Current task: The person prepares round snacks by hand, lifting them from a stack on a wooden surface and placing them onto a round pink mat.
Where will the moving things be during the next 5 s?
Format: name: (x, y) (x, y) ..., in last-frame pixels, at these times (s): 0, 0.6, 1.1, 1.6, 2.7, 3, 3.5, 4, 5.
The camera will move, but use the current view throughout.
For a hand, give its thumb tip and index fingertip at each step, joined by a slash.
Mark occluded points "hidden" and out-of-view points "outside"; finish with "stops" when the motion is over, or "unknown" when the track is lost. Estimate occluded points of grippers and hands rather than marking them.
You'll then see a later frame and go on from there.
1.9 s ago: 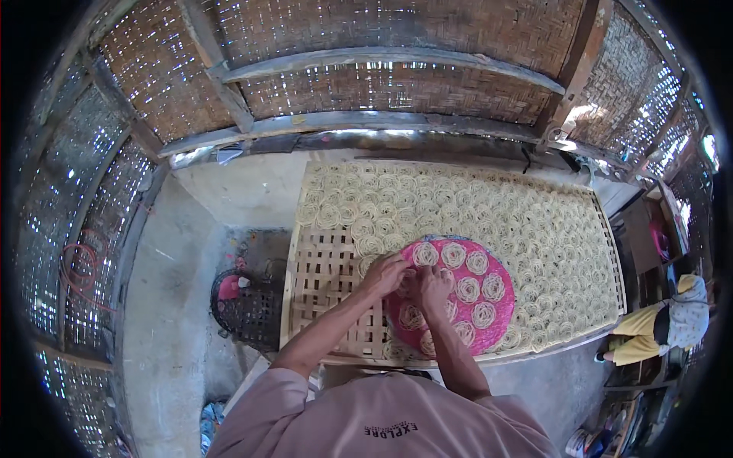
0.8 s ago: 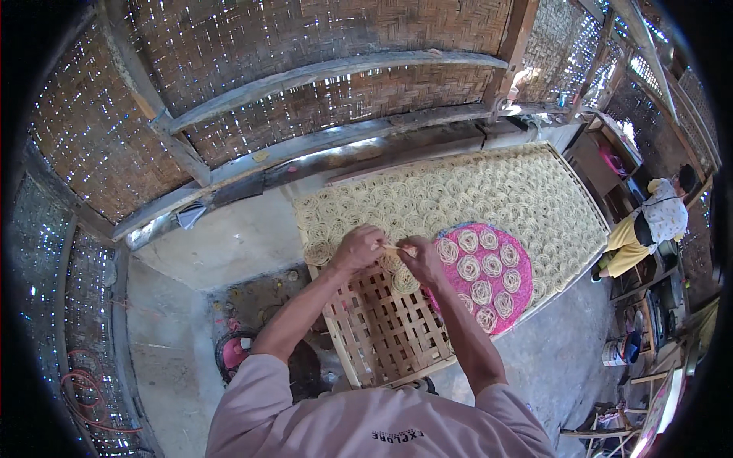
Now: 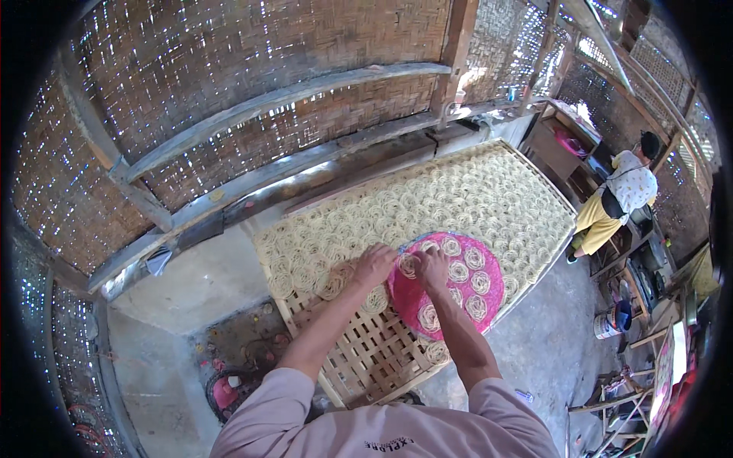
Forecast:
round coiled snack: (410, 266) (409, 268) (338, 281) (347, 309) (338, 305) (338, 305) hidden hidden hidden
round coiled snack: (435, 277) (435, 277) (435, 277) (435, 277) (431, 279) (408, 300) (356, 314) hidden hidden
round coiled snack: (431, 316) (431, 316) (431, 316) (431, 316) (431, 316) (431, 316) (431, 316) (432, 315) (388, 332)
left hand: (392, 263)/(394, 255) (400, 270)/(403, 264) (341, 278)/(339, 272) (338, 320)/(340, 314) (405, 286)/(406, 270) (395, 296)/(398, 278) (347, 316)/(349, 313) (363, 321)/(368, 315) (387, 330)/(386, 322)
right hand: (416, 261)/(418, 255) (405, 278)/(410, 271) (347, 281)/(349, 271) (358, 311)/(354, 303) (431, 272)/(438, 264) (412, 292)/(413, 288) (366, 316)/(362, 310) (417, 311)/(417, 299) (396, 326)/(395, 317)

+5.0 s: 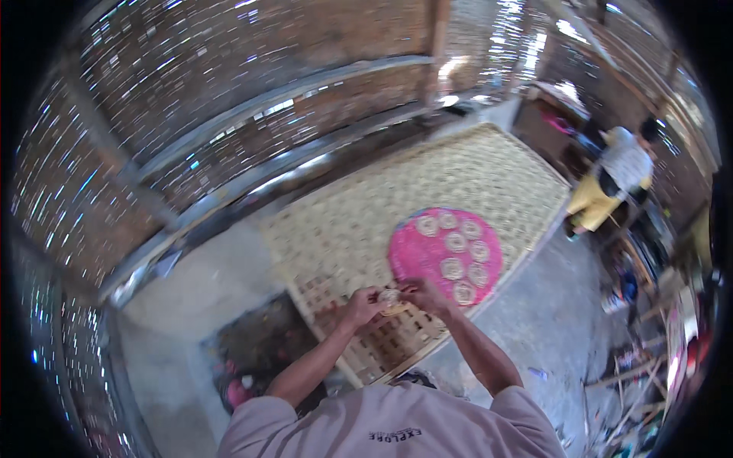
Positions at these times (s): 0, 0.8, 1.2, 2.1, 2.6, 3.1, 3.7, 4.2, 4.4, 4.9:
round coiled snack: (389, 300) (322, 287) hidden hidden hidden hidden hidden hidden hidden hidden
round coiled snack: (427, 226) (427, 226) (427, 226) (421, 221) (330, 280) (323, 294) stops
round coiled snack: (447, 220) (447, 220) (447, 220) (447, 220) (447, 220) (447, 220) (447, 220) (437, 218) (432, 214) (304, 308)
left hand: (389, 302)/(388, 296) (307, 293)/(309, 286) (327, 280)/(328, 273) (333, 275)/(331, 269) (325, 278)/(327, 277) (319, 296)/(315, 293) (313, 300)/(309, 297) (309, 307)/(304, 302) (315, 304)/(309, 300) (307, 299)/(303, 295)
right hand: (397, 298)/(395, 290) (343, 282)/(336, 274) (425, 230)/(435, 229) (419, 220)/(424, 216) (351, 277)/(347, 265) (330, 288)/(330, 278) (415, 229)/(421, 224) (443, 221)/(450, 220) (428, 217)/(433, 215) (322, 300)/(315, 291)

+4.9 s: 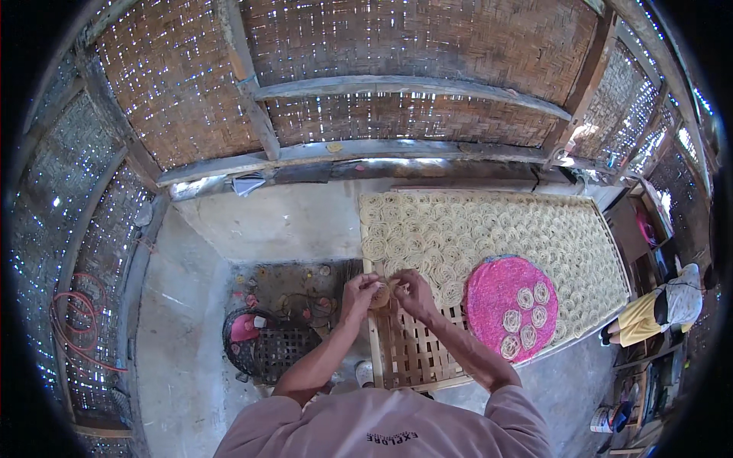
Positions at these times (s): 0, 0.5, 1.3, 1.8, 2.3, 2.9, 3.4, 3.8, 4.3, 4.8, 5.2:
round coiled snack: (380, 294) (374, 267) hidden hidden hidden hidden hidden hidden hidden hidden hidden
round coiled snack: (512, 321) (512, 321) (512, 321) (510, 321) (405, 315) (379, 288) stops
round coiled snack: (528, 337) (528, 337) (528, 337) (528, 337) (528, 337) (528, 337) (528, 337) (528, 337) (528, 336) (421, 328) (410, 319)
left hand: (378, 284)/(376, 279) (368, 261)/(365, 256) (375, 279)/(376, 274) (393, 301)/(394, 296) (403, 314)/(403, 315) (374, 288)/(369, 284) (368, 285)/(360, 277) (371, 306)/(368, 300) (381, 307)/(379, 301) (412, 318)/(415, 319) (405, 316)/(405, 311)
right hand: (392, 293)/(391, 281) (379, 266)/(384, 254) (514, 311)/(518, 307) (511, 316)/(514, 317) (410, 334)/(407, 326) (387, 286)/(390, 273) (416, 289)/(419, 281) (528, 335)/(535, 333) (530, 332)/(532, 335) (426, 339)/(425, 333) (416, 323)/(416, 314)

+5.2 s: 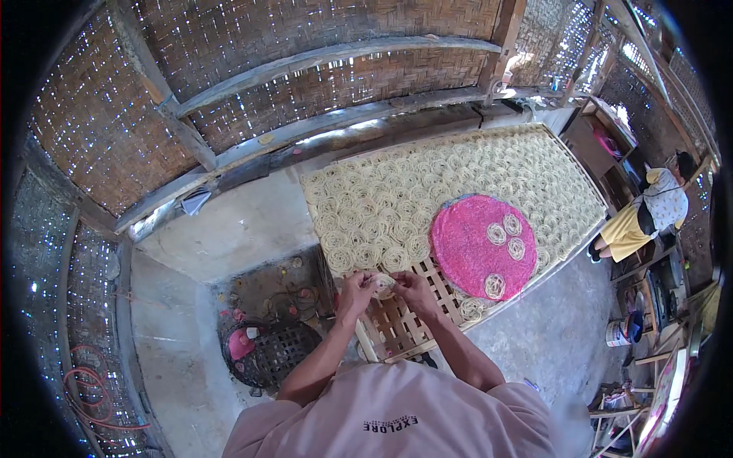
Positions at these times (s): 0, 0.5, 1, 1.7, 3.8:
round coiled snack: (495, 286) (495, 286) (492, 285) (437, 291) hidden
round coiled snack: (496, 234) (496, 234) (496, 234) (496, 234) (458, 242)
left hand: (379, 283)/(378, 278) (371, 272)/(367, 262) (377, 285)/(373, 278) (409, 302)/(408, 302) (383, 278)/(379, 272)
right hand: (391, 287)/(390, 278) (394, 269)/(397, 262) (494, 288)/(499, 275) (443, 296)/(445, 291) (463, 240)/(466, 242)

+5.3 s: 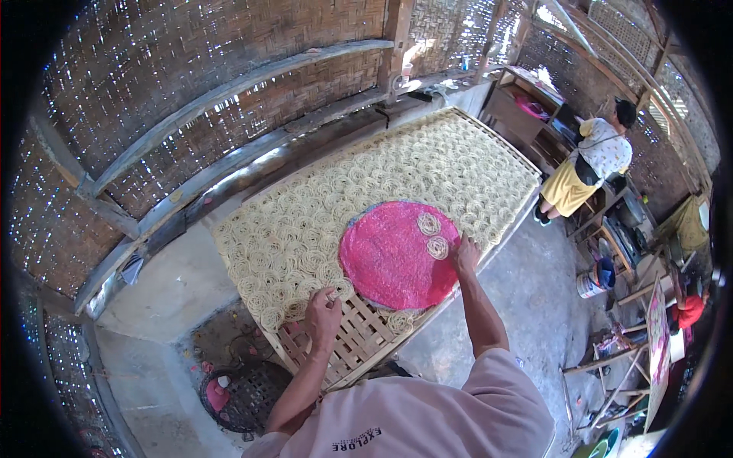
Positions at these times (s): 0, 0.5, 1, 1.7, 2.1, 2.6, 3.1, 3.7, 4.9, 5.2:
left hand: (338, 301)/(331, 291) (324, 327)/(318, 320) (292, 404)/(289, 403) (383, 398)/(382, 400) (403, 396)/(403, 399) (449, 379)/(445, 380) (463, 363)/(453, 364) (418, 411)/(409, 411) (406, 342)/(401, 341) (369, 300)/(349, 299)
right hand: (450, 245)/(463, 236) (441, 236)/(448, 234) (450, 229)/(451, 228) (445, 226)/(445, 227) (443, 225)/(446, 227) (426, 351)/(423, 347) (419, 331)/(416, 330) (416, 329)/(414, 329) (456, 250)/(454, 240) (432, 219)/(435, 210)

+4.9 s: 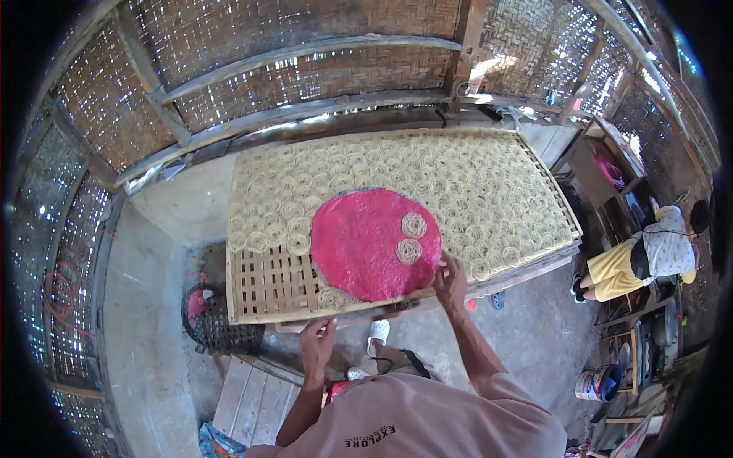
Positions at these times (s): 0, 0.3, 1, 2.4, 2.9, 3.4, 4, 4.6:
round coiled snack: (409, 251) (409, 251) (409, 251) (433, 242) (331, 261) (305, 261) hidden hidden
round coiled snack: (413, 226) (413, 226) (413, 226) (413, 226) (413, 226) (413, 226) (413, 226) (454, 215)
round pink mat: (376, 245) (373, 246) (374, 247) (408, 225) stops
left hand: (332, 325)/(330, 322) (322, 269)/(306, 259) (321, 258)/(313, 252) (391, 252)/(390, 256) (329, 267)/(328, 261) (305, 270)/(302, 269) (305, 267)/(296, 263) (300, 266)/(292, 265)
right hand: (436, 267)/(440, 257) (433, 229)/(441, 222) (427, 214)/(430, 215) (427, 245)/(429, 240) (355, 260)/(355, 252) (314, 259)/(314, 249) (424, 218)/(433, 215) (457, 215)/(469, 222)

